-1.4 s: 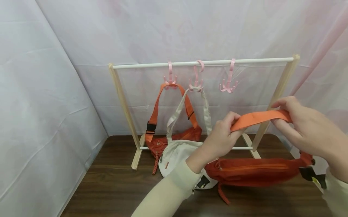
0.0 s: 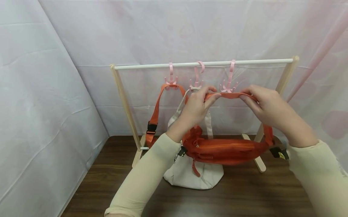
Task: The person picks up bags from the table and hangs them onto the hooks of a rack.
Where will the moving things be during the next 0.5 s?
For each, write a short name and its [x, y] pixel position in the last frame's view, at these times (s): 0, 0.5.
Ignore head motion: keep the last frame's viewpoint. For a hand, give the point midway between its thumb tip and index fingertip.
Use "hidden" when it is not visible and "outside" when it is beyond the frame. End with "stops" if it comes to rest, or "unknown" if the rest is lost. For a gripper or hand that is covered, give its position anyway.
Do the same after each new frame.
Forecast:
orange-red waist bag with orange strap: [226, 150] [226, 143]
left hand: [219, 94] [218, 86]
right hand: [241, 99] [242, 86]

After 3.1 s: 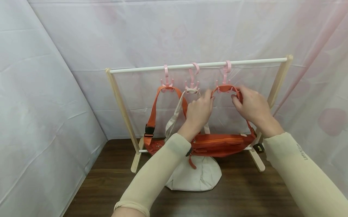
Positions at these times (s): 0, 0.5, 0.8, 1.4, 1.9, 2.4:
left hand: [212, 96] [209, 99] [206, 102] [202, 112] [195, 123] [187, 135]
right hand: [236, 96] [237, 95] [240, 96] [243, 106] [240, 120] [232, 137]

